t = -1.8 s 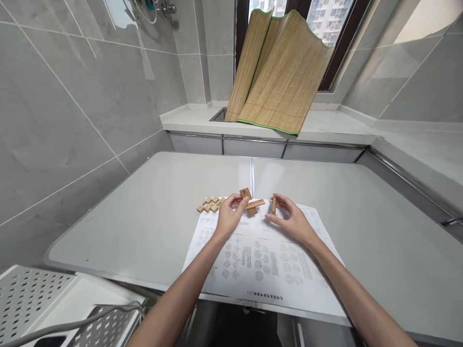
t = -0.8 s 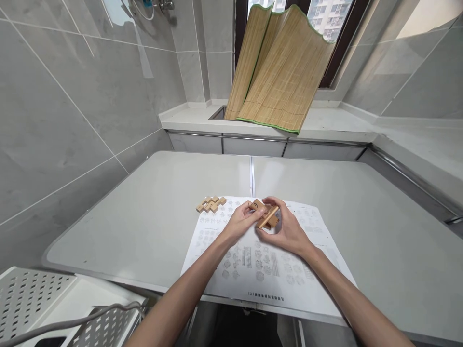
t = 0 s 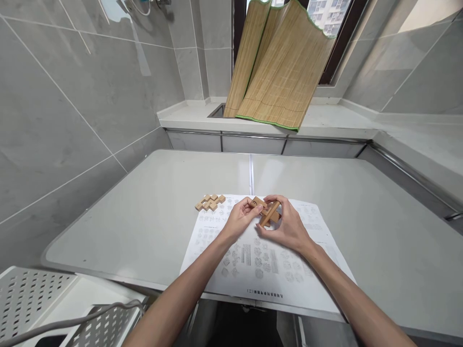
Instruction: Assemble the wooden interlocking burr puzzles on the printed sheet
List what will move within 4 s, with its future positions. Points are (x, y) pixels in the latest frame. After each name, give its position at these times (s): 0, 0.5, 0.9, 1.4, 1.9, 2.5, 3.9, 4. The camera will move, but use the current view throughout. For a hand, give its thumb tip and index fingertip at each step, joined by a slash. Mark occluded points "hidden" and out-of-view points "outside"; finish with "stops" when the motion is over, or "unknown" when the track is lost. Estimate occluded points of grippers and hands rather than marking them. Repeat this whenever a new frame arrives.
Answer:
dark wooden slat with L-shaped notch: (262, 206) (260, 205) (260, 204) (259, 204) (259, 203) (258, 203) (251, 200) (252, 208)
dark wooden slat with closed slot: (269, 214) (271, 214) (270, 213) (270, 214) (270, 213) (270, 213) (278, 206) (281, 204)
left hand: (264, 206)/(258, 211) (261, 202)/(254, 209) (262, 201)/(254, 207) (259, 201)/(253, 207) (259, 201)/(252, 206) (259, 201)/(251, 207) (247, 194)/(243, 198) (252, 196)/(246, 194)
right hand: (261, 225)/(268, 200) (263, 226)/(268, 200) (262, 223)/(269, 201) (262, 224)/(269, 201) (262, 225)/(269, 200) (262, 223)/(271, 201) (265, 218)/(276, 194) (269, 211)/(281, 188)

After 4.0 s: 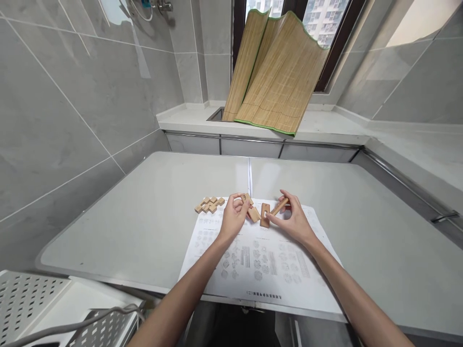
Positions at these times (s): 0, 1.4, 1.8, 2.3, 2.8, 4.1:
dark wooden slat with T-shaped notch: (265, 215) (264, 220) (234, 240) (204, 241) (201, 235) (201, 235)
dark wooden slat with L-shaped notch: (252, 210) (254, 222) (223, 242) (193, 243) (193, 236) (191, 234)
dark wooden slat with closed slot: (279, 206) (278, 205) (255, 232) (216, 235) (211, 232) (211, 232)
left hand: (252, 199)/(245, 197) (271, 233)/(263, 206) (241, 256)/(235, 220) (206, 257)/(204, 222) (199, 235)/(198, 221) (182, 227)/(188, 228)
right hand: (268, 213)/(279, 191) (275, 212)/(279, 197) (256, 250)/(256, 216) (213, 254)/(213, 221) (232, 258)/(230, 232) (305, 261)/(300, 260)

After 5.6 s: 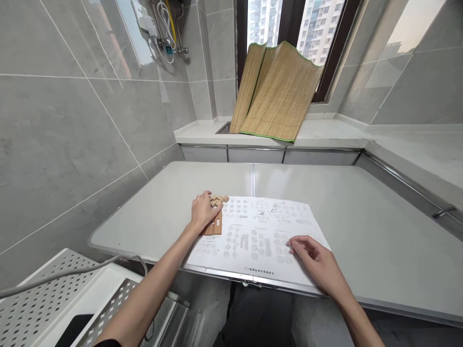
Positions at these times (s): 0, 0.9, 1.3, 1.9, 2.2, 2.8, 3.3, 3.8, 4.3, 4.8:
small pale notched wooden block: hidden (269, 231) (267, 232) (265, 229) (266, 223) (285, 218) (283, 216) (267, 195) (267, 196) (270, 198)
small pale notched wooden block: (218, 200) (274, 237) (273, 238) (272, 238) (272, 238) (274, 237) (269, 223) (264, 197) (265, 198) (269, 201)
left hand: (221, 204)/(212, 195) (279, 257)/(269, 225) (260, 241)/(261, 227) (261, 234)/(261, 231) (259, 227)/(261, 227) (273, 233)/(267, 232) (268, 225)/(264, 223) (267, 198)/(261, 201) (270, 205)/(262, 187) (268, 199)/(269, 196)
right hand: (293, 242)/(291, 244) (289, 244)/(289, 237) (287, 245)/(288, 239) (293, 243)/(291, 237) (288, 232)/(286, 226) (293, 221)/(292, 220) (290, 219)/(289, 214) (272, 198)/(273, 195) (270, 199)/(270, 195) (275, 201)/(273, 196)

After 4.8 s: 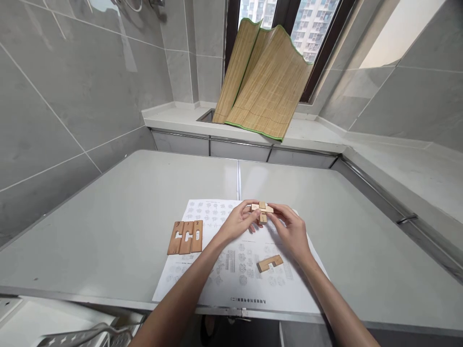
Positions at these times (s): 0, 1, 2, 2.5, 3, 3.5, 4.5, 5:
small pale notched wooden block: (262, 208) (262, 210) (272, 216) (279, 228) (281, 232) (286, 238) (280, 234) (289, 212)
small pale notched wooden block: (263, 213) (262, 216) (271, 221) (277, 235) (281, 236) (284, 244) (283, 231) (291, 213)
small tan wooden block with narrow notch: (270, 263) (282, 232) (280, 235) (284, 235) (287, 238) (291, 243) (287, 237) (293, 214)
left hand: (263, 211)/(261, 205) (261, 213)/(263, 206) (270, 223)/(272, 210) (274, 235)/(284, 221) (285, 250)/(287, 227) (289, 264)/(295, 233) (289, 254)/(290, 220) (273, 227)/(265, 211)
right hand: (270, 213)/(267, 207) (277, 237)/(276, 237) (279, 233)/(275, 241) (286, 230)/(298, 253) (288, 232)/(300, 255) (290, 242)/(303, 262) (291, 236)/(292, 253) (294, 213)/(297, 225)

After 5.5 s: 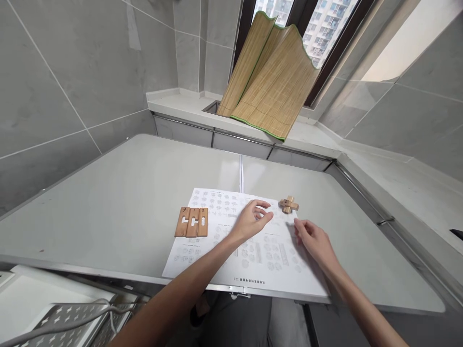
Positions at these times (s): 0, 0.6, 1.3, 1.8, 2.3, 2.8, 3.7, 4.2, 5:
dark wooden slat with T-shaped notch: (192, 222) (192, 222) (192, 222) (199, 223) (211, 231) (210, 234) stops
dark wooden slat with L-shaped notch: (182, 222) (182, 222) (187, 217) (190, 223) (199, 232) (197, 233) (225, 276) (247, 302) (268, 316)
dark wooden slat with closed slot: (203, 222) (203, 222) (203, 222) (209, 223) (222, 231) (221, 234) (248, 273) (258, 296) (250, 313)
left hand: (272, 214)/(270, 209) (279, 235)/(279, 235) (207, 238)/(191, 211) (205, 240)/(194, 215) (206, 244)/(199, 224) (198, 239)/(190, 246) (212, 270)/(204, 298) (236, 289)/(224, 319) (256, 303)/(265, 310)
right hand: (293, 221)/(296, 235) (295, 238)/(295, 252) (299, 238)/(296, 251) (299, 238)/(297, 252) (291, 239)/(291, 250) (216, 250)/(224, 221) (254, 319)/(248, 248) outside/(263, 264) outside/(252, 276)

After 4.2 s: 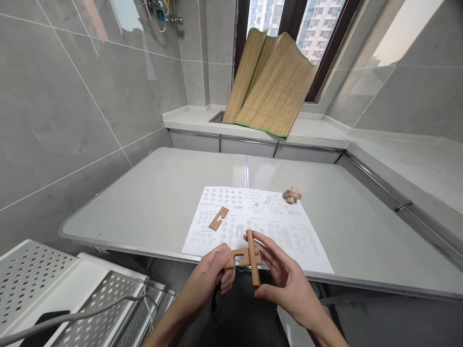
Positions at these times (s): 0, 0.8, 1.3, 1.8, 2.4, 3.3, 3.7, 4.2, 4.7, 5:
dark wooden slat with T-shaped notch: (218, 219) (218, 219) (218, 219) (216, 223) (218, 241) (265, 260) (286, 230) (302, 216) (301, 212) (302, 209)
dark wooden slat with L-shaped notch: (242, 258) (257, 266) (230, 251) (181, 236) (196, 235) (262, 246) (287, 224) (301, 208) (304, 210) (304, 210)
dark wooden slat with closed slot: (252, 257) (247, 271) (222, 260) (181, 247) (198, 245) (259, 256) (286, 231) (302, 214) (303, 212) (304, 210)
left hand: (231, 246)/(225, 270) (245, 254)/(257, 267) (214, 249)/(227, 260) (183, 248)/(191, 260) (201, 249)/(207, 258) (258, 271)/(253, 294) (243, 245)/(243, 250) (207, 225)/(203, 218) stops
right hand: (253, 288)/(255, 233) (247, 310)/(247, 243) (228, 304)/(231, 231) (211, 231)/(216, 208) (214, 257)/(223, 228) (267, 266)/(264, 242) (284, 235)/(289, 221) (294, 215)/(308, 208) (303, 218)/(318, 211) (319, 226)/(320, 230)

